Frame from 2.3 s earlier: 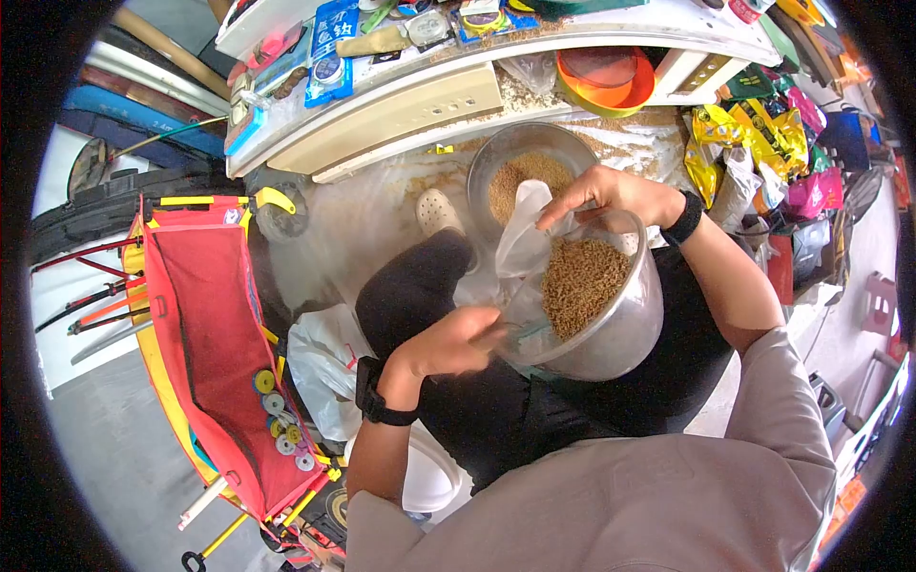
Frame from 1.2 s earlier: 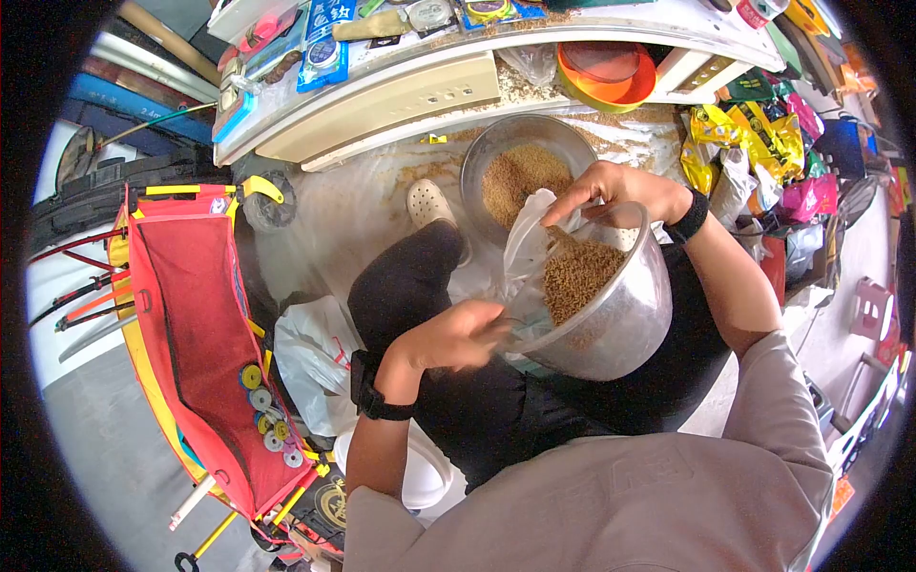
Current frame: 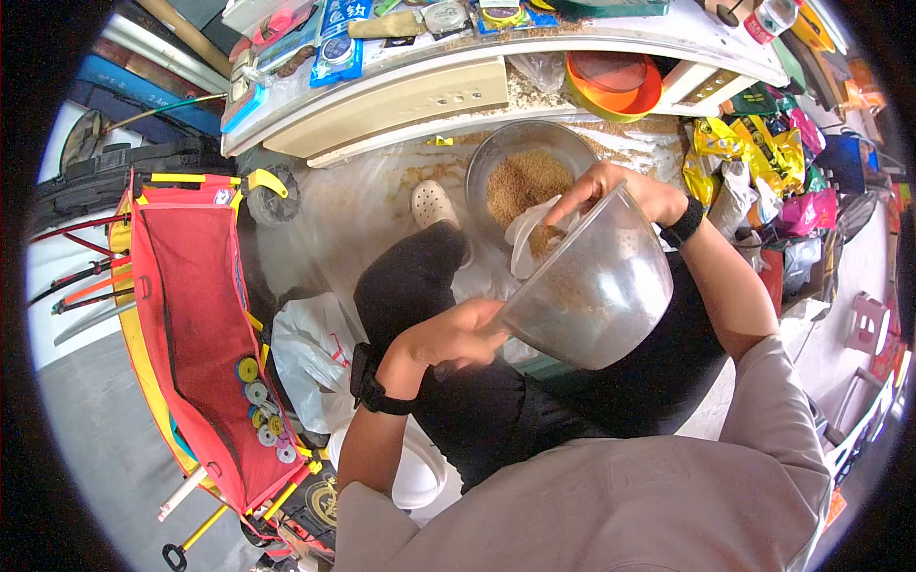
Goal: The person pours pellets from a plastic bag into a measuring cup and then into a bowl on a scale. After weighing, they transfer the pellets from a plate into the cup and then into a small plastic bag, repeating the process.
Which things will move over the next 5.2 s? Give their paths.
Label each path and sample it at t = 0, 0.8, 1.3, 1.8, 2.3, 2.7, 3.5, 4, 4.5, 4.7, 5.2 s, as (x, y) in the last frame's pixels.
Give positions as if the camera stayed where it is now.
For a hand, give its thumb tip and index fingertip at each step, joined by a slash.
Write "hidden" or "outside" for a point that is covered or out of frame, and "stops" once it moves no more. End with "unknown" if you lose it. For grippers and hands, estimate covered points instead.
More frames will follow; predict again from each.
clear plastic measuring cup: (590, 282) (565, 258) (589, 258) (548, 261) (505, 251) (509, 250) (532, 245) (534, 247) stops
small clear plastic bag: (532, 240) (540, 246) (537, 211) (525, 135) (540, 122) (543, 125) (558, 125) (551, 130) (555, 128) stops
left hand: (497, 361)/(516, 337) (501, 348)/(510, 338) (514, 349)/(523, 326) (492, 361)/(491, 335) (454, 349)/(444, 335) (460, 339)/(449, 327) (473, 330)/(464, 319) (476, 332)/(466, 319) stops
right hand: (601, 239)/(557, 214) (610, 242)/(554, 222) (576, 215)/(543, 187) (583, 141)/(547, 111) (591, 134)/(557, 100) (593, 138)/(560, 102) (607, 138)/(575, 100) (601, 141)/(568, 104) (599, 140)/(570, 104) (605, 138)/(574, 101) (608, 138)/(577, 101)

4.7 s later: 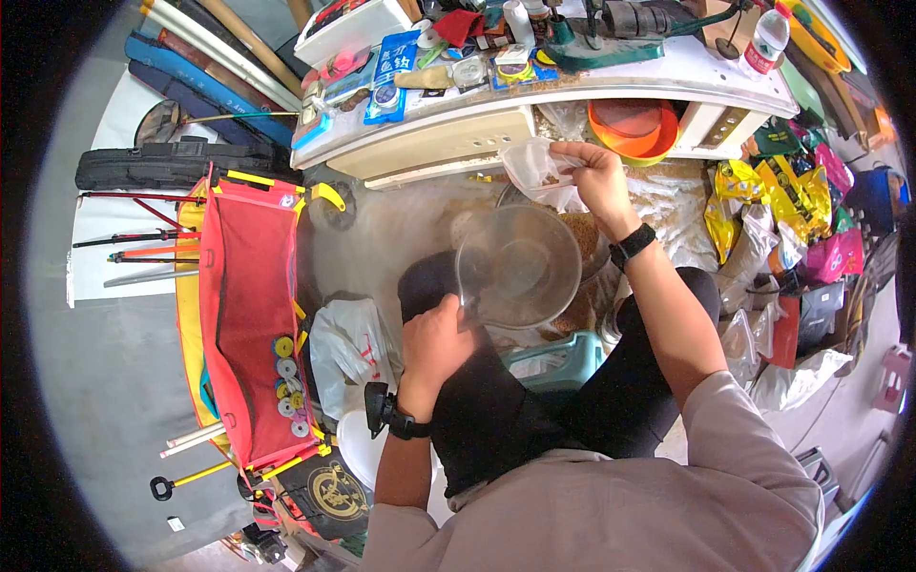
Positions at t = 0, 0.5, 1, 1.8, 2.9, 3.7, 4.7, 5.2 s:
clear plastic measuring cup: (517, 266) (520, 266) (522, 267) (523, 268) (527, 269) (520, 275) (516, 305) (513, 308)
small clear plastic bag: (538, 170) (540, 170) (543, 171) (542, 172) (548, 170) (553, 168) (524, 294) (524, 291)
left hand: (460, 328)/(455, 316) (461, 327)/(456, 315) (462, 326)/(458, 315) (465, 326)/(461, 315) (467, 325)/(463, 313) (461, 331)/(456, 319) (458, 344)/(454, 333) (459, 346)/(455, 333)
right hand: (579, 177)/(551, 147) (581, 177)/(553, 147) (583, 177)/(555, 148) (583, 178)/(555, 147) (587, 176)/(559, 146) (592, 161)/(566, 131) (594, 281)/(576, 242) (542, 313)/(521, 282)

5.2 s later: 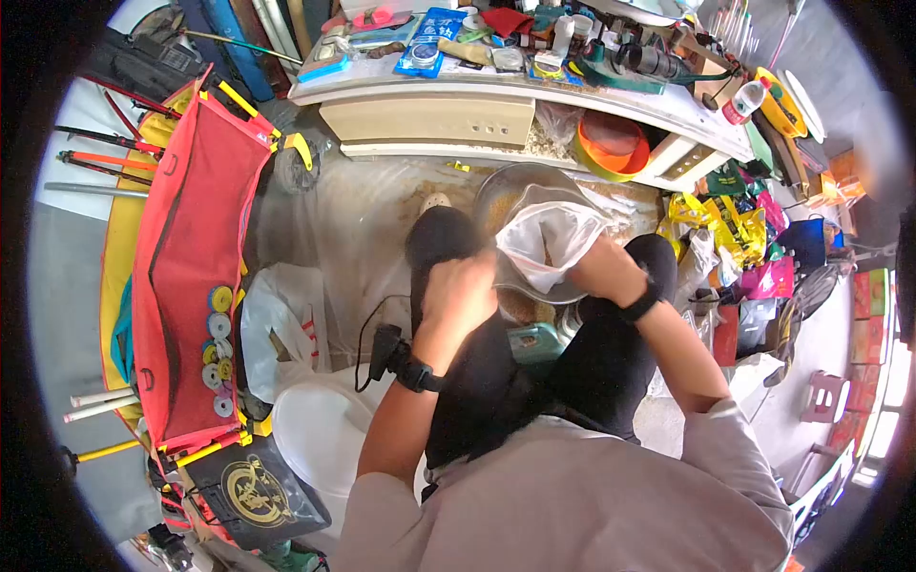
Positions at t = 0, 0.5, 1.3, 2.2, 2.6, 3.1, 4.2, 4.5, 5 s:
clear plastic measuring cup: (551, 246) (545, 247) (551, 268) (561, 260) stops
small clear plastic bag: (550, 240) (534, 270) (580, 257) (648, 240) (636, 244) (632, 247) (611, 256) stops
right hand: (562, 263)/(549, 230) (544, 290)/(530, 266) (564, 290)/(552, 267) (669, 261)/(683, 241) (661, 258)/(680, 241) (665, 259)/(680, 246) (654, 273)/(665, 254) (654, 277)/(662, 253) (650, 283)/(657, 257)

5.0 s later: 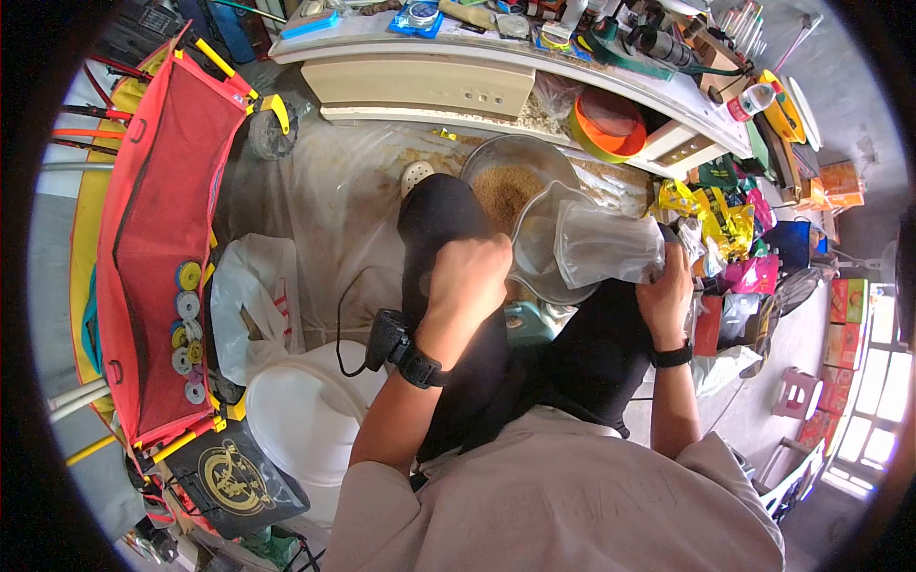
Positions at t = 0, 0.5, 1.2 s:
right hand: (653, 273)/(664, 247) (643, 274)/(660, 244) (639, 277)/(646, 239)

